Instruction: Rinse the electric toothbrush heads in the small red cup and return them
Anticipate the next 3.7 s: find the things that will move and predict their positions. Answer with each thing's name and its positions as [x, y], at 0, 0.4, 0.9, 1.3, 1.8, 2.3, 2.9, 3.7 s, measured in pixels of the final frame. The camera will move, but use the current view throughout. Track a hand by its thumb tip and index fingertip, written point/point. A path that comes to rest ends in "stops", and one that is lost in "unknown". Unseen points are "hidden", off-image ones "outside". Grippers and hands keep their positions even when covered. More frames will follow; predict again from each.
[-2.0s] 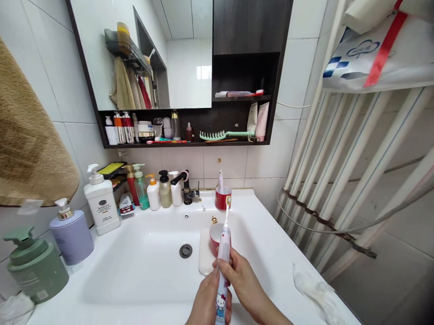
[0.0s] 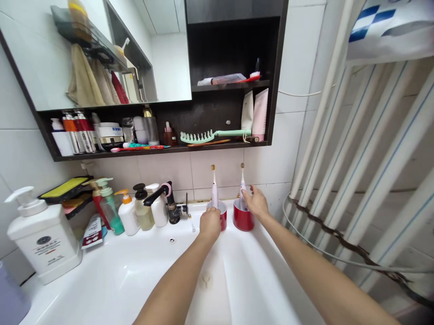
Hello Kitty electric toothbrush: [243, 196] [240, 216] stops
pink and blue electric toothbrush: [215, 199] [208, 259] [208, 317] hidden hidden hidden hidden hidden
red cup with gold ornament: [243, 216] [243, 232] stops
red cup with gold ornament: [218, 217] [217, 294] outside outside stops
toothbrush head with yellow bristles: [213, 172] [205, 217] [247, 213] [224, 273] outside outside outside outside
left hand: [222, 218]/[220, 217] [212, 300]/[220, 290] outside/[208, 286] outside outside outside outside outside
right hand: [243, 190]/[245, 187] [204, 241]/[204, 240] [229, 244]/[221, 232] [216, 309]/[204, 291] outside outside outside outside/[201, 319]

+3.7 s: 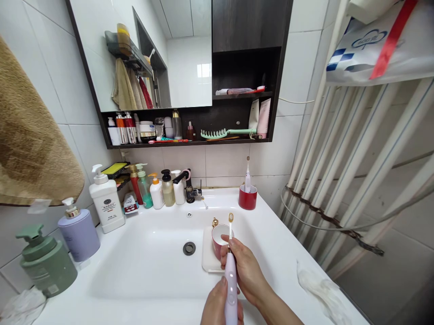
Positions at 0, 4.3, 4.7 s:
toothbrush head with yellow bristles: [231, 224] [210, 199] [210, 199]
toothbrush head with dark bristles: [205, 202] [232, 219] [230, 224]

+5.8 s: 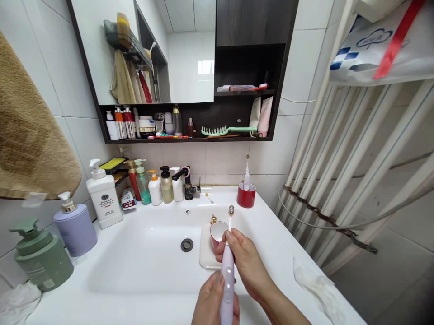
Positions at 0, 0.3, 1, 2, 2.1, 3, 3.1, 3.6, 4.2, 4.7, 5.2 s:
Hello Kitty electric toothbrush: [247, 181] [247, 181] [247, 181] [247, 181] [247, 181] [247, 181] [247, 181] [247, 181] [247, 181] [247, 181] [258, 192]
pink and blue electric toothbrush: [227, 284] [228, 283] [224, 218] [226, 180] stops
red cup with gold ornament: [246, 196] [246, 196] [246, 196] [246, 196] [246, 196] [246, 196] [246, 196] [246, 196] [246, 196] [245, 194] [252, 207]
red cup with gold ornament: [217, 237] [217, 237] [225, 241] [228, 194] stops
toothbrush head with tan bristles: [248, 161] [248, 161] [248, 161] [248, 161] [248, 161] [248, 161] [248, 161] [248, 161] [248, 161] [248, 159] [262, 166]
toothbrush head with dark bristles: [231, 218] [231, 216] [231, 180] [226, 159] stops
left hand: [219, 268]/[233, 280] [224, 267]/[234, 279] [219, 244]/[220, 235] [227, 195]/[228, 191] [227, 194]/[228, 190] [243, 175]/[216, 146] [243, 177]/[216, 148] [208, 241]/[212, 273] [209, 192]/[221, 216] [226, 261]/[221, 273] [222, 258]/[219, 265]
right hand: [228, 232]/[223, 243] [228, 231]/[221, 239] [226, 197]/[223, 195] [226, 172]/[223, 173] [226, 172]/[224, 171] [243, 176]/[255, 149] [242, 179]/[253, 151] [224, 245]/[227, 271] [235, 194]/[232, 217] [244, 195]/[247, 191] [255, 205]/[255, 205]

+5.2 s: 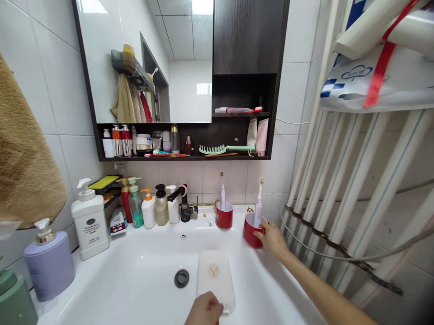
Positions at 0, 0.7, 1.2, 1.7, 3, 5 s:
Hello Kitty electric toothbrush: [258, 214] [203, 247] [211, 311] [221, 324] outside [216, 311]
red cup with gold ornament: [254, 232] [219, 284] [214, 270] stops
toothbrush head with tan bristles: [261, 186] [186, 202] [205, 233] [221, 244] [220, 250] [203, 220]
left hand: [222, 302]/[219, 313] [206, 235]/[203, 231] [217, 280]/[217, 274] [209, 307]/outside [212, 320]/outside [200, 294]/[223, 319]
right hand: [257, 231]/[257, 231] [229, 296]/[224, 291] [222, 269]/[216, 262] [222, 266]/[214, 273] [222, 261]/[214, 261] [213, 230]/[211, 232]

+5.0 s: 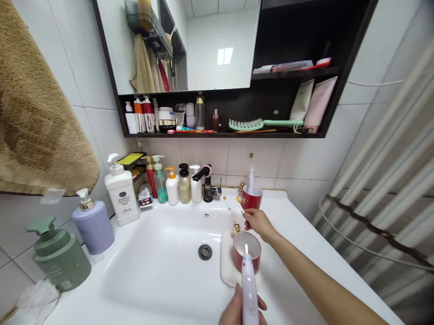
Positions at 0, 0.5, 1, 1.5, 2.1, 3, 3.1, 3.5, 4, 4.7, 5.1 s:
Hello Kitty electric toothbrush: [249, 293] outside outside outside outside outside outside outside [260, 228] [291, 202] [286, 189]
red cup with gold ornament: [246, 252] [246, 252] [246, 252] [246, 252] [246, 252] [246, 252] [246, 252] [246, 252] [254, 263] [286, 221] [284, 205]
toothbrush head with yellow bristles: [241, 205] [289, 250] [278, 252] [270, 251] [270, 250] [268, 249] [268, 250] [257, 246] [275, 185] [295, 166] [289, 163]
left hand: [236, 279]/[263, 309] [249, 303]/outside [248, 299]/outside [243, 300]/outside [242, 300]/outside [249, 311]/outside [246, 309]/outside [241, 302]/outside [252, 274]/[252, 258] [290, 226]/[288, 221] [288, 207]/[285, 201]
right hand: [243, 215]/[240, 216] [274, 255]/[276, 268] [268, 262]/[266, 273] [265, 263]/[258, 280] [267, 262]/[257, 278] [264, 257]/[257, 277] [262, 257]/[256, 277] [258, 317]/[249, 315] [261, 218]/[257, 212] [289, 195]/[283, 195] [284, 186]/[280, 187]

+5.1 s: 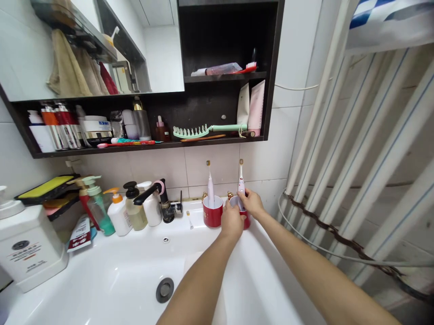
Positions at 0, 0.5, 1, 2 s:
pink and blue electric toothbrush: [211, 193] [211, 193] [200, 257] outside
red cup with gold ornament: [212, 212] [216, 214] [205, 300] outside
toothbrush head with yellow bristles: [241, 168] [232, 168] stops
toothbrush head with dark bristles: [209, 168] [209, 168] [195, 211] [193, 278]
left hand: [244, 216]/[241, 210] [215, 216]/[216, 210] [201, 310]/[205, 292] outside
right hand: [238, 193]/[236, 194] [240, 190]/[242, 184] [192, 247]/[192, 248] outside/[177, 322]

